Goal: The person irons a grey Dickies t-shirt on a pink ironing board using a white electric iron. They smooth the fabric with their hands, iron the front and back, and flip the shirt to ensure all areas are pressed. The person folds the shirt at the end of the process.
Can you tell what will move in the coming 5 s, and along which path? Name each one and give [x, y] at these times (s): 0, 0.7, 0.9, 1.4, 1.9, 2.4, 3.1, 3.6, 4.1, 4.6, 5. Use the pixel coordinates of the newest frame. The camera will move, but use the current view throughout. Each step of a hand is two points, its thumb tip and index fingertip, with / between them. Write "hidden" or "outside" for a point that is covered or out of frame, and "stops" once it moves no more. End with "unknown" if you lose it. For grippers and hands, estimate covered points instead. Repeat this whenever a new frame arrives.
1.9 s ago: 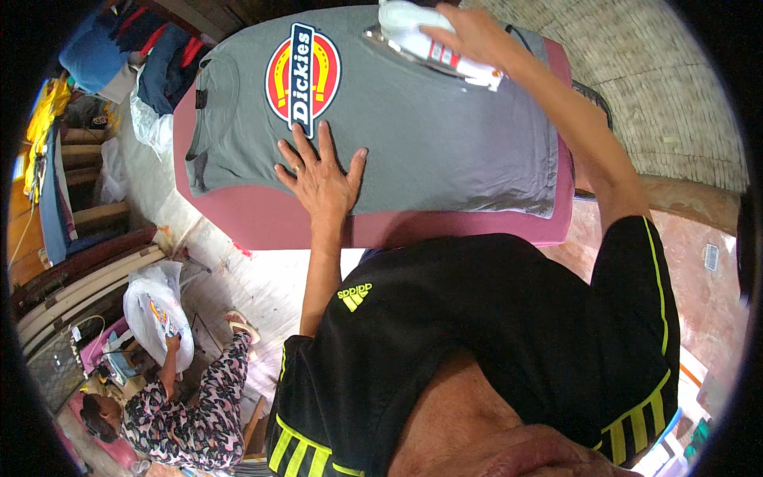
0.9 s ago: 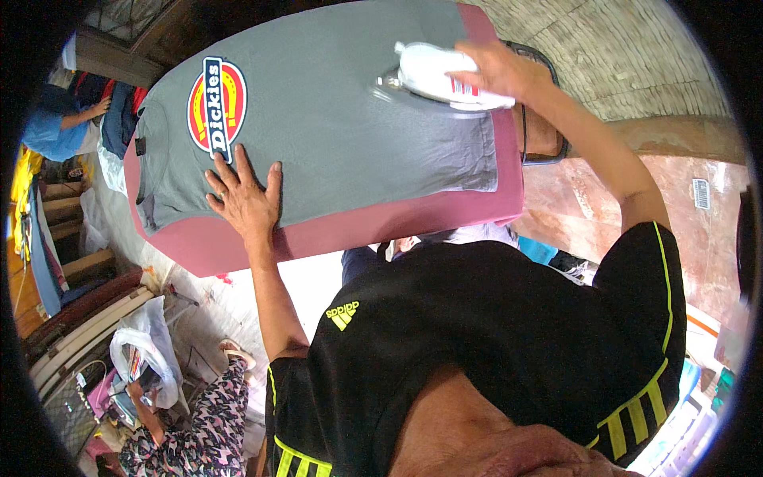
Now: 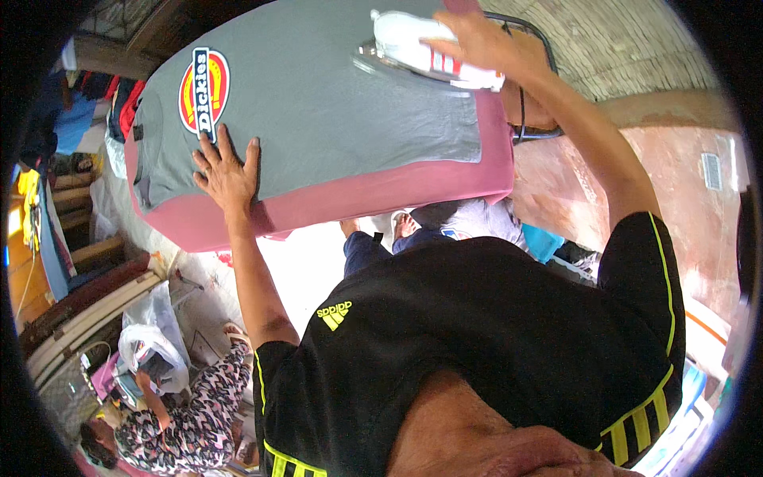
white electric iron: [427, 52] [302, 45] [298, 28] [278, 141] [259, 169] [263, 201] [363, 155] [397, 91] [432, 131] [444, 136] [385, 143]
left hand: [256, 144]/[220, 128] [231, 153]/[198, 148] [232, 151]/[200, 147] [211, 164]/[187, 159] [207, 168]/[185, 161] [207, 170]/[184, 163] [201, 173]/[179, 166] [293, 137]/[253, 118] [288, 136]/[248, 118] [286, 138]/[246, 118] [279, 137]/[246, 121]
right hand: [420, 44]/[431, 29] [275, 27]/[297, 11] [260, 13]/[285, 5] [274, 140]/[292, 116] [251, 173]/[268, 146] [262, 205]/[276, 179] [376, 155]/[382, 125] [398, 83]/[409, 63] [444, 131]/[448, 109] [460, 136]/[457, 108] [394, 142]/[401, 119]

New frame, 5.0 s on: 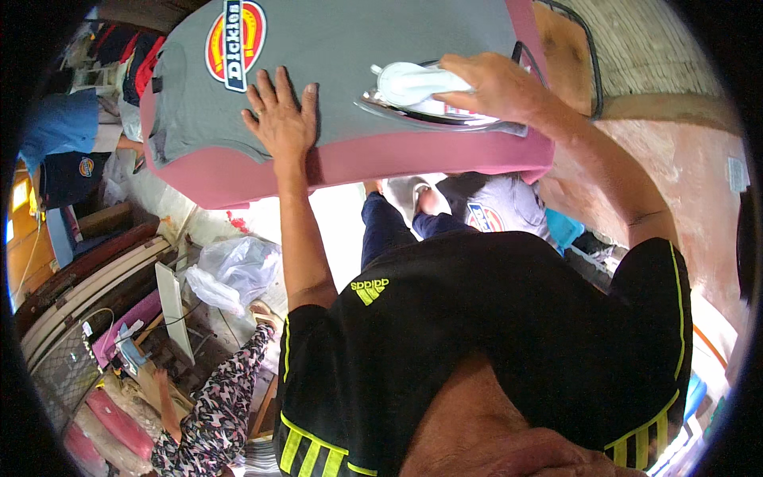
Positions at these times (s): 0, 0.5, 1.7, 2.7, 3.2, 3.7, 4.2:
white electric iron: [429, 98] [357, 6] outside [518, 87] [501, 132] [490, 45] [456, 79]
left hand: [313, 87]/[278, 70] [317, 91]/[290, 69] [411, 74]/[373, 30] [360, 100]/[315, 71] unknown
right hand: [441, 97]/[447, 76] outside outside [522, 75]/[536, 67] [511, 129]/[527, 121] [480, 5]/[497, 5] [457, 72]/[476, 59]

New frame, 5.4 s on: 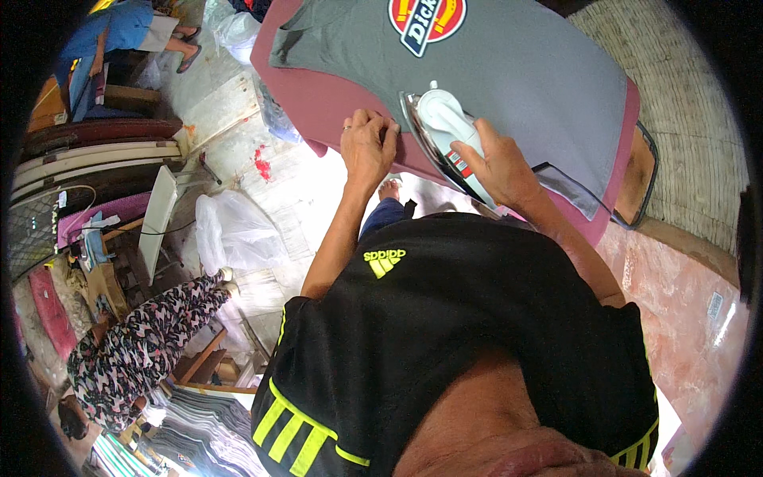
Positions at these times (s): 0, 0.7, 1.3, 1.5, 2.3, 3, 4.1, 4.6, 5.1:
white electric iron: [447, 141] [405, 105] [306, 58] [297, 51] [422, 118] [297, 46] [306, 30] [373, 54] [371, 50]
grey Dickies t-shirt: [489, 78] [492, 66] [426, 22] [408, 19] [464, 51] [419, 21] [467, 42] [486, 59] [479, 70]
left hand: [393, 126]/[384, 126] [279, 35]/[275, 44] [273, 51]/[276, 59] [256, 61]/[260, 66] [285, 31]/[279, 45] [251, 54]/[257, 62] [279, 40]/[281, 47] [302, 31]/[289, 34] [313, 22]/[304, 11]
right hand: [456, 144]/[472, 137] [409, 106]/[428, 98] [304, 53]/[330, 45] [292, 46]/[315, 36] [427, 115]/[450, 114] [290, 41]/[312, 31] [306, 27]/[330, 16] [370, 52]/[394, 51] [370, 47]/[391, 38]

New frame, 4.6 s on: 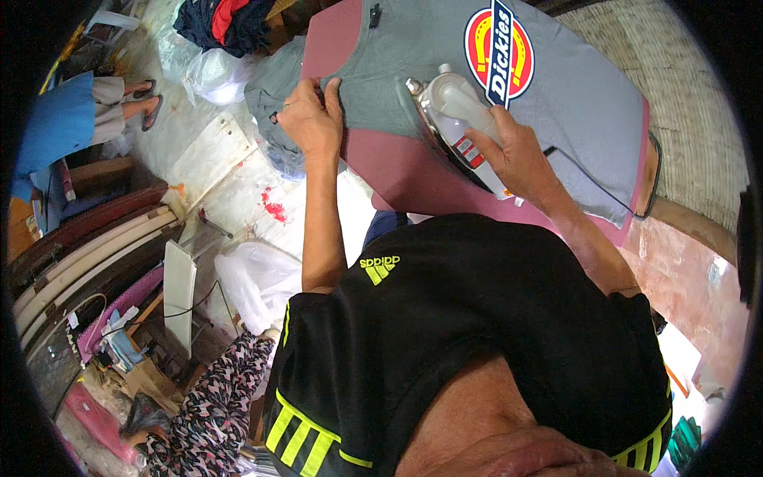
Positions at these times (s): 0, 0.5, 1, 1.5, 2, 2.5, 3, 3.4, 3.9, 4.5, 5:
white electric iron: [463, 129] [457, 121] [545, 193] [538, 197] [564, 135] [587, 119] [612, 160] [622, 118] [621, 209] [618, 205] [648, 192]
left hand: [337, 81]/[319, 85] [371, 79]/[347, 59] [423, 116]/[407, 95] [468, 180]/[474, 174] [503, 156]/[496, 121] [544, 140]/[538, 99] [571, 189]/[575, 144] [577, 219]/[596, 186] [539, 169]/[533, 130] [516, 156]/[494, 118] [613, 166]/[621, 160]
right hand: [466, 131]/[479, 122] [462, 123]/[470, 101] [556, 198]/[560, 183] [547, 206]/[550, 190] [576, 125]/[573, 125] [600, 111]/[600, 110] [619, 157]/[625, 157] [638, 72]/[634, 77] [627, 221]/[630, 205] [622, 220]/[623, 204] [662, 185]/[655, 188]

